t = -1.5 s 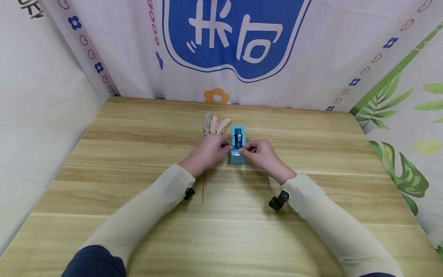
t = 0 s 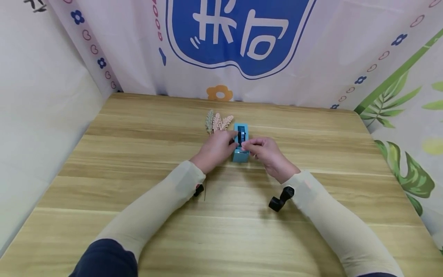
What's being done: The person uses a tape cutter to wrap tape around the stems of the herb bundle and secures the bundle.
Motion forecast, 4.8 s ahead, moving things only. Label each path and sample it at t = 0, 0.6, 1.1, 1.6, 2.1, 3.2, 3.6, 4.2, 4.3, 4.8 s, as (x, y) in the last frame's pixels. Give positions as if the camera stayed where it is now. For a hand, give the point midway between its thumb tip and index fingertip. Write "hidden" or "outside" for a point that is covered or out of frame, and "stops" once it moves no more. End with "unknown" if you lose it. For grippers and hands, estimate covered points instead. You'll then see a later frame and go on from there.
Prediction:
herb bundle with pink and green sprigs: (217, 128) (217, 128) (217, 128) (217, 128) (217, 128) (213, 138) (213, 137) (214, 132) (214, 132) (205, 121)
left hand: (233, 139) (233, 139) (233, 139) (233, 139) (233, 139) (201, 161) (197, 159) (192, 153) (190, 149) (179, 141)
right hand: (236, 145) (236, 154) (237, 158) (238, 164) (238, 171) stops

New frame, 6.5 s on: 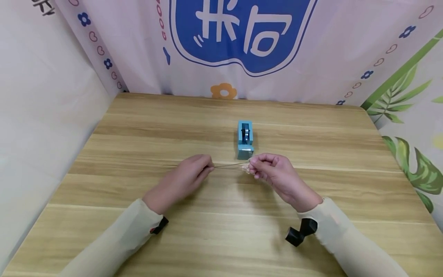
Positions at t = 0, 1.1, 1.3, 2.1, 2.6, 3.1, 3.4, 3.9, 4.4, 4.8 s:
herb bundle with pink and green sprigs: (241, 165) (273, 160) (273, 160) (274, 162) (275, 162) (274, 161) (274, 163) (291, 163) stops
left hand: (207, 170) (238, 163) (238, 164) (240, 168) (242, 164) (241, 165) stops
right hand: (244, 163) (243, 170) (242, 170) (242, 169) (243, 168) (242, 169) (242, 181) (246, 166) stops

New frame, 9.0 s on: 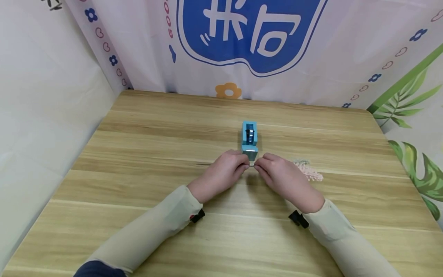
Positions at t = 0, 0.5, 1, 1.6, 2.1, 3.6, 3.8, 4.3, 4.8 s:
herb bundle with pink and green sprigs: (302, 169) (301, 165) (300, 169) (300, 167) (301, 166) (302, 169) (302, 168) (298, 161) (299, 163)

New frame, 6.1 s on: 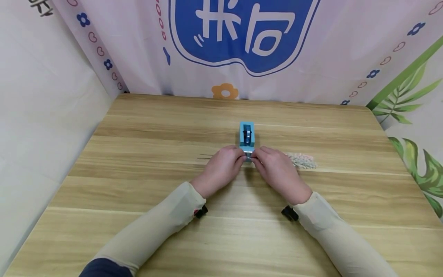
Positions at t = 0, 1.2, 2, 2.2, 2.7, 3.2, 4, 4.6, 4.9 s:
left hand: (240, 159) (240, 158) (236, 148) (238, 142) stops

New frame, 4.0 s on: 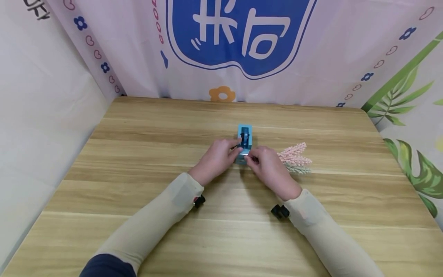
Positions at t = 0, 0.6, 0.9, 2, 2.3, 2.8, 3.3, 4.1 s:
herb bundle with pink and green sprigs: (285, 159) (286, 159) (285, 161) (286, 165) (288, 165) stops
left hand: (237, 145) (238, 144) (237, 143) (232, 167) (231, 167) (234, 166) (235, 166) (231, 169)

